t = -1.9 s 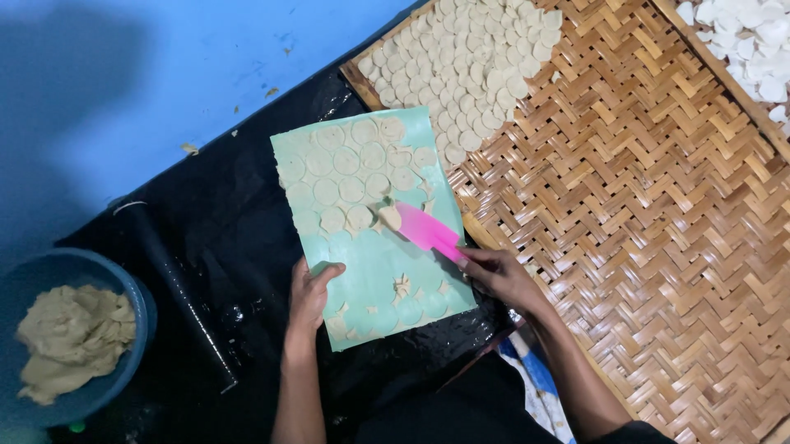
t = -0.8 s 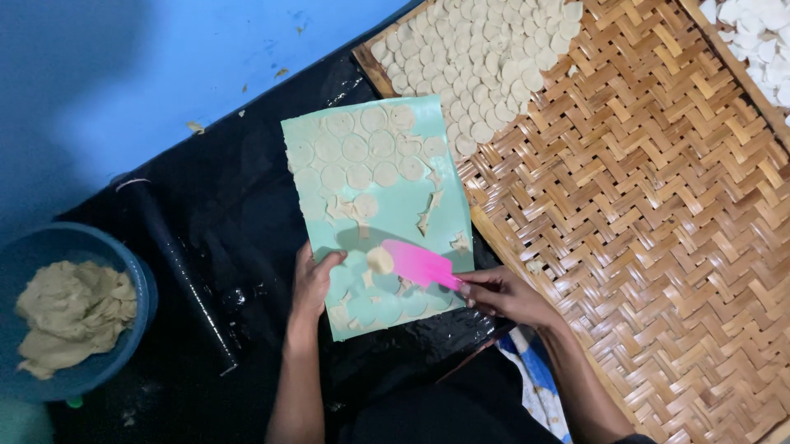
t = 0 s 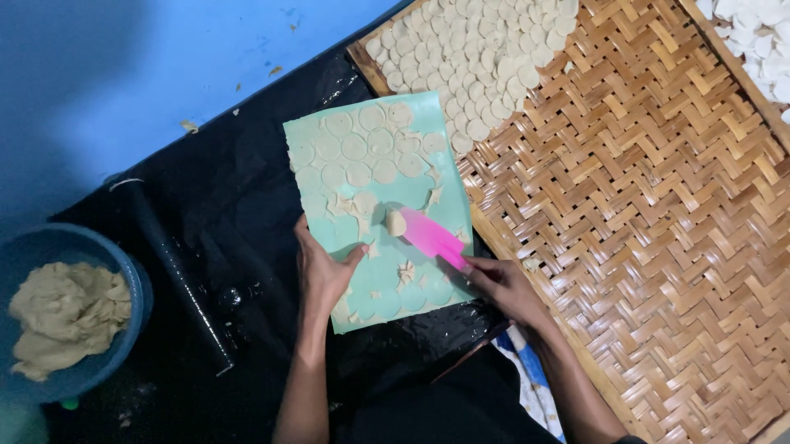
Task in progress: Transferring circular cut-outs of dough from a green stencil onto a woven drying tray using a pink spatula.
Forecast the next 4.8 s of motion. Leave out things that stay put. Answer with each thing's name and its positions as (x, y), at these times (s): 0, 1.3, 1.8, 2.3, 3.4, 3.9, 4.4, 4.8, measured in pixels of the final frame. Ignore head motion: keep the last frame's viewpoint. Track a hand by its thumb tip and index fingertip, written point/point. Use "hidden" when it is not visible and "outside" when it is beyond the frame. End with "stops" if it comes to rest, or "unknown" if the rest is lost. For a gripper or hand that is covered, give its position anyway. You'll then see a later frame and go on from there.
pink spatula: (431, 237) (472, 200) (572, 91) (578, 90) (433, 200) (426, 212) (430, 211) (462, 195)
green plastic sheet: (381, 212) (402, 211) (407, 213) stops
round dough cut-out: (396, 223) (437, 183) (549, 62) (553, 69) stops
round dough cut-out: (364, 203) (364, 203) (364, 203) (364, 203) (364, 203) (388, 206) (392, 201) (425, 178)
left hand: (365, 250)/(308, 214) (365, 254)/(358, 244) stops
right hand: (467, 274)/(459, 261) (502, 249)/(497, 231) (581, 133)/(585, 126) (582, 143)/(593, 114) (469, 237)/(465, 216) (463, 243)/(462, 230) (467, 247)/(460, 241) (493, 241)/(486, 234)

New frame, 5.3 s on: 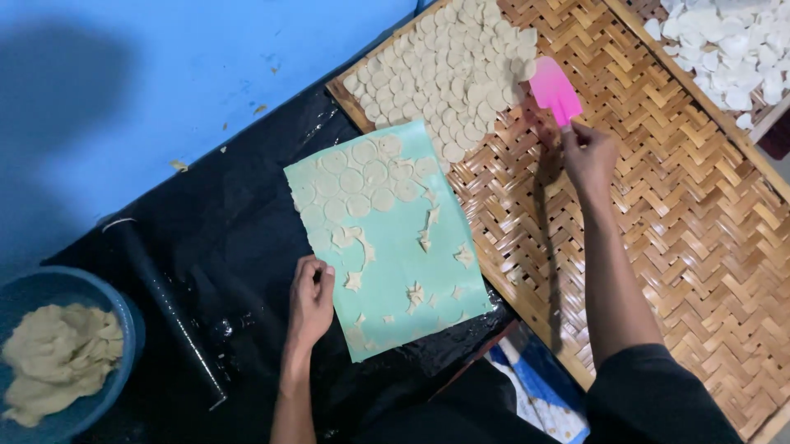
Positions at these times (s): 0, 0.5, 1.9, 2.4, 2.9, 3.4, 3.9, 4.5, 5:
pink spatula: (555, 90) (550, 90) (397, 239) (391, 234) (377, 237) (428, 203) (558, 87) (557, 79) (562, 103)
round dough cut-out: (342, 238) (342, 238) (342, 238) (342, 238) (340, 237) (389, 191) (533, 64) stops
left hand: (330, 269)/(327, 269) (336, 270)/(332, 274) (342, 275)/(327, 265) (337, 272)/(310, 236) (337, 275)/(302, 236) stops
right hand: (566, 127)/(571, 122) (568, 129)/(571, 112) (437, 271)/(435, 256) (427, 266)/(427, 248) (415, 263)/(414, 247) (462, 242)/(459, 231) (566, 126)/(576, 118) (574, 120)/(576, 96) (572, 138)/(579, 128)

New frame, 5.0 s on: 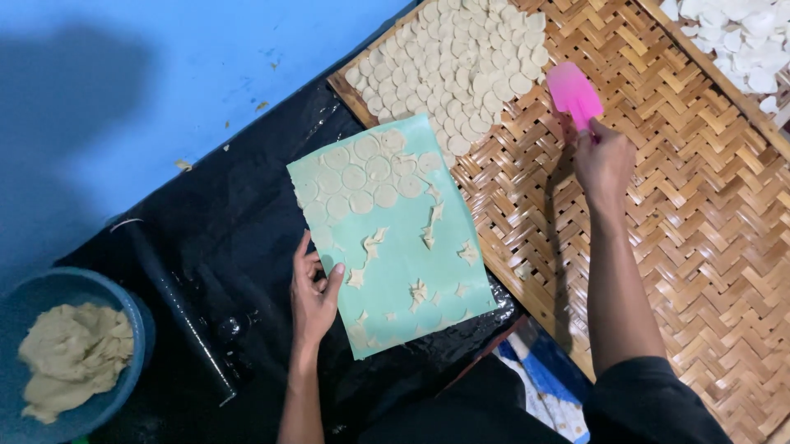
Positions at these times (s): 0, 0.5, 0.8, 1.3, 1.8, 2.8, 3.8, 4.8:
pink spatula: (574, 95) (571, 100) (562, 104) (488, 167) (377, 230) (394, 205) (578, 112) (485, 235)
green plastic sheet: (393, 237) (393, 236) (392, 237) (395, 241) (392, 234) (388, 235) (438, 268) (455, 275)
round dough cut-out: (315, 213) (315, 213) (315, 213) (315, 213) (315, 213) (355, 193) (552, 87) hidden
left hand: (342, 266)/(307, 235) (342, 267)/(309, 235) (340, 267)/(303, 236) (321, 255)/(325, 238) (326, 264)/(323, 219) (318, 253)/(312, 212) (366, 245)/(382, 214) (385, 249)/(398, 208)
right hand: (585, 132)/(592, 121) (589, 134)/(595, 124) (579, 145)/(585, 133) (513, 214)/(518, 199) (417, 269)/(413, 246) (435, 255)/(425, 241) (591, 153)/(582, 155) (514, 290)/(519, 266)

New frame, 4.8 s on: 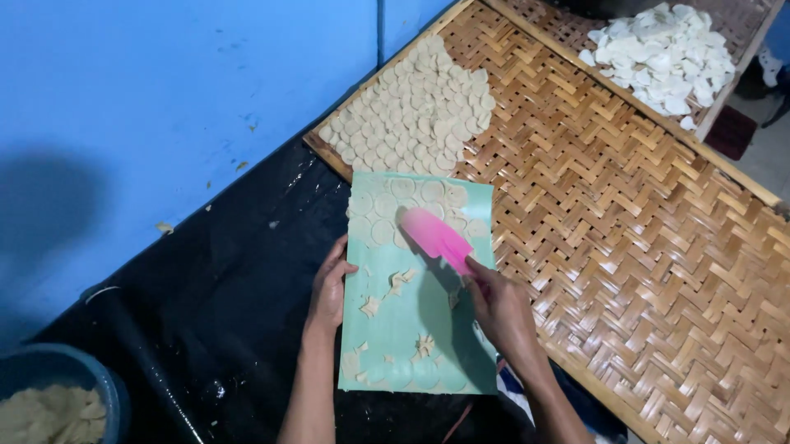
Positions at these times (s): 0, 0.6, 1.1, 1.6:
pink spatula: (436, 238) (426, 240) (419, 240) (417, 243)
right hand: (469, 280)/(470, 260) (457, 282)/(455, 260) (453, 278)/(450, 259) (451, 279)/(445, 269)

